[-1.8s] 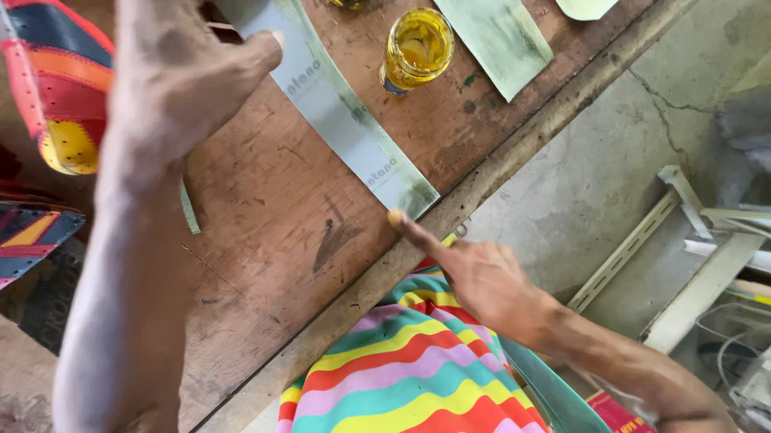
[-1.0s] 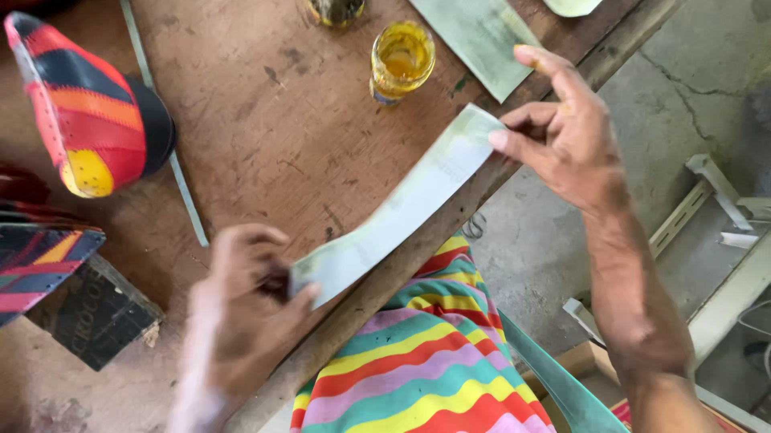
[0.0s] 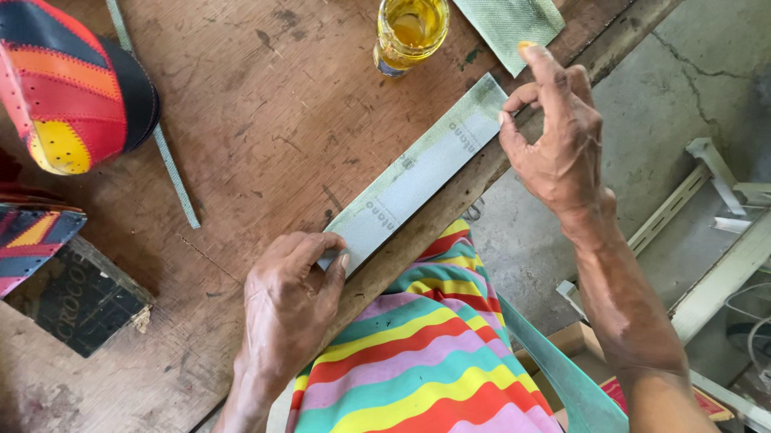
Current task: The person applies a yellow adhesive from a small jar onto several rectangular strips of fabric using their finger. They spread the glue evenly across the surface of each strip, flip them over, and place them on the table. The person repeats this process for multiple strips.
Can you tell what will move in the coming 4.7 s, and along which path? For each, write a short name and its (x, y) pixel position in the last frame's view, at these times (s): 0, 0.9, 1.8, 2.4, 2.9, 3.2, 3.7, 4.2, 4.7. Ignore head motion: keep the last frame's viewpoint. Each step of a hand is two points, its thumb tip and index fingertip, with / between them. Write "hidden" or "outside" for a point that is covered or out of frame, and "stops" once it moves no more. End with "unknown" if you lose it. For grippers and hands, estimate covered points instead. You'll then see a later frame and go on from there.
pale green printed fabric strip: (413, 177) (426, 166) (413, 179) (415, 181) (412, 181) (413, 181) (409, 181) (404, 184) (403, 184)
left hand: (343, 264)/(339, 247) (345, 270)/(368, 222) (347, 217)/(336, 192) (349, 225)/(333, 181) (346, 229)/(335, 182) (345, 228)/(334, 181) (327, 223)/(326, 177) (319, 215)/(317, 176) (315, 212)/(312, 177)
right hand: (504, 112)/(533, 52) (428, 89)/(428, 44) (484, 98)/(484, 53) (528, 210)/(518, 112) (471, 234)/(480, 139) (446, 260)/(455, 167) (402, 296)/(399, 208) (404, 304)/(370, 245) (399, 308)/(351, 261)

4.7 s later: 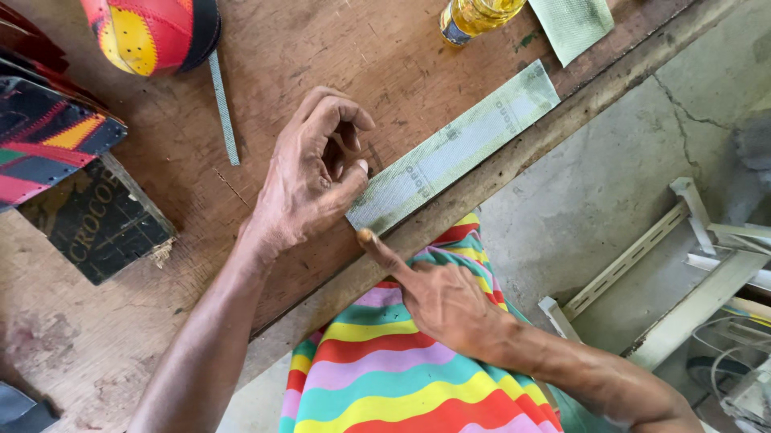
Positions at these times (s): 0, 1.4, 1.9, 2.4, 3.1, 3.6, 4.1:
pale green printed fabric strip: (451, 150) (494, 122) (503, 126) (519, 25) (378, 66) (374, 50) (370, 49)
left hand: (356, 168)/(362, 131) (477, 140)/(471, 98) (489, 126)/(517, 97) (514, 158)/(547, 42) (370, 75)/outside (368, 64)/outside (366, 63)/outside
right hand: (414, 286)/(376, 229) (558, 172)/(535, 114) (504, 237)/(489, 183) (577, 61)/outside (510, 49)/outside (620, 122)/(686, 47) (471, 249)/(459, 165)

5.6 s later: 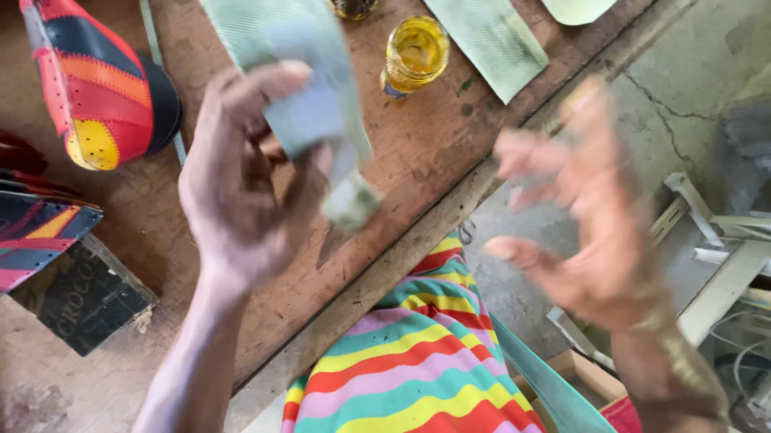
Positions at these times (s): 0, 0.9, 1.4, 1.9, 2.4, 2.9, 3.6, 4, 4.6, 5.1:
pale green printed fabric strip: (307, 102) (420, 192) (421, 190) (422, 188) (421, 187) (425, 185) (419, 192) stops
left hand: (332, 158)/(303, 94) (363, 224)/(343, 181) (366, 219)/(381, 199) (363, 230)/(383, 203) (360, 231)/(379, 203) (348, 244)/(379, 202) (352, 246)/(372, 195) (352, 242)/(365, 192) (342, 248)/(350, 197) (318, 239)/(327, 205)
right hand: (484, 250)/(556, 118) (501, 148)/(533, 102) (502, 141)/(542, 100) (519, 128)/(530, 53) (439, 92)/(422, 73) (466, 94)/(448, 40) (504, 226)/(499, 133) (476, 238)/(477, 149) (420, 297)/(389, 229) (385, 314)/(353, 255)

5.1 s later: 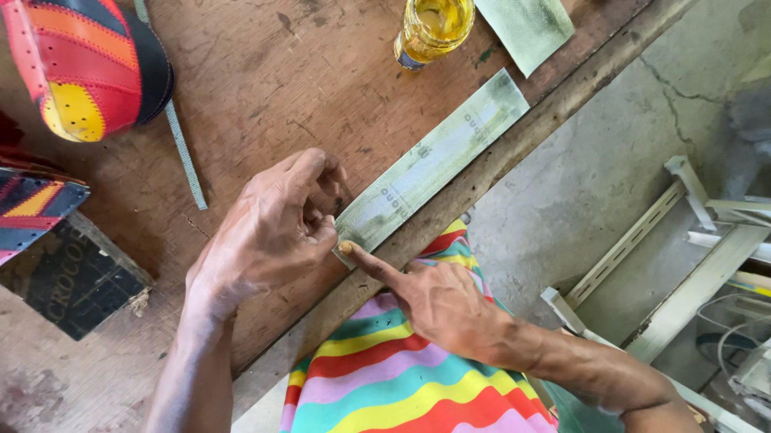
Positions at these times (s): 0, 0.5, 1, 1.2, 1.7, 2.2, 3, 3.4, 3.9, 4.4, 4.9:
left hand: (324, 219)/(333, 183) (330, 231)/(330, 201) (329, 232)/(324, 209) (329, 231)/(324, 210) (332, 229)/(327, 213) (331, 233)/(327, 213) (326, 233)/(322, 210) (322, 218)/(310, 191) (314, 200)/(297, 176) stops
right hand: (389, 296)/(358, 236) (511, 189)/(498, 122) (508, 197)/(495, 115) (487, 192)/(485, 118) (444, 88)/(456, 55) (478, 89)/(461, 11) (495, 210)/(495, 110) (432, 267)/(415, 176) (409, 287)/(377, 205) (434, 281)/(404, 200) (450, 254)/(419, 183)

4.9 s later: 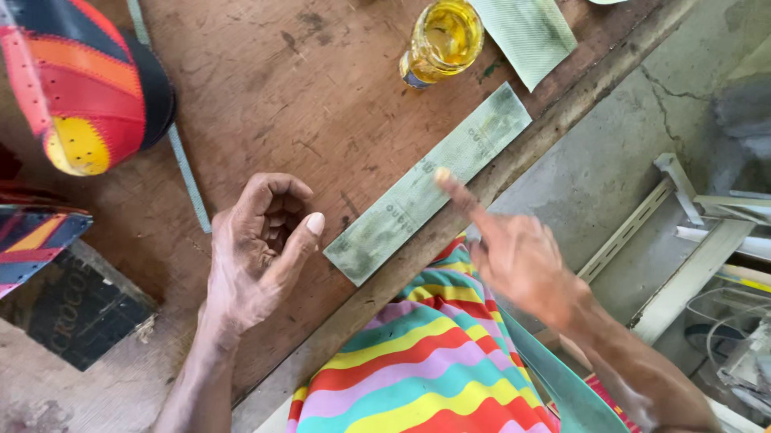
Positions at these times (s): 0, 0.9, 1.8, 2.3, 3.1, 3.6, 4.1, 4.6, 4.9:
pale green printed fabric strip: (429, 183) (437, 175) (451, 158) (449, 252) outside outside outside outside outside
left hand: (319, 218)/(304, 198) (386, 252)/(372, 202) (381, 257)/(388, 229) (500, 193)/(633, 84) unknown
right hand: (455, 265)/(424, 195) (508, 222)/(479, 164) (509, 219)/(485, 155) (522, 219)/(515, 59) outside unknown

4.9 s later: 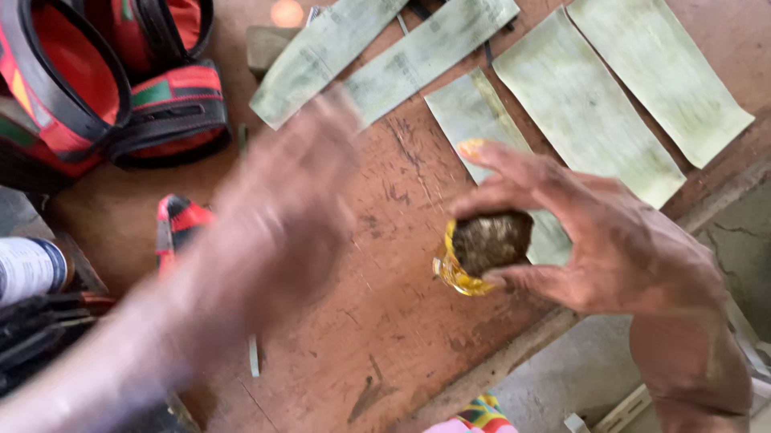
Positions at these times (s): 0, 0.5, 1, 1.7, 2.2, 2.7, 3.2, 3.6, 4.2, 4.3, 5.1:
small glass jar of yellow glue: (463, 272) (468, 283) (415, 335) (377, 412) (351, 401) (339, 339) (339, 353) (360, 337) (371, 351) (360, 348) (373, 404)
glue-encrusted yellow jar lid: (488, 244) (493, 274) (428, 325) (379, 415) (350, 365) (336, 318) (335, 327) (360, 319) (371, 346) (357, 345) (382, 380)
left hand: (323, 219)/(341, 145) (497, 316)/(496, 229) (436, 355)/(424, 278) (380, 420)/(405, 357) (375, 430)/(375, 334) (384, 341)/(342, 291) (379, 353)/(337, 303) (390, 334)/(351, 305) (388, 372)/(368, 326) (388, 371)/(367, 321) (391, 431)/(397, 339)
right hand: (485, 276)/(471, 139) (494, 309)/(466, 190) (441, 352)/(404, 220) outside/(342, 306) outside/(385, 290) (342, 352)/(347, 286) (345, 365)/(346, 314) (392, 332)/(389, 333) (366, 377)/(374, 307) (361, 368)/(348, 307) outside/(376, 384)

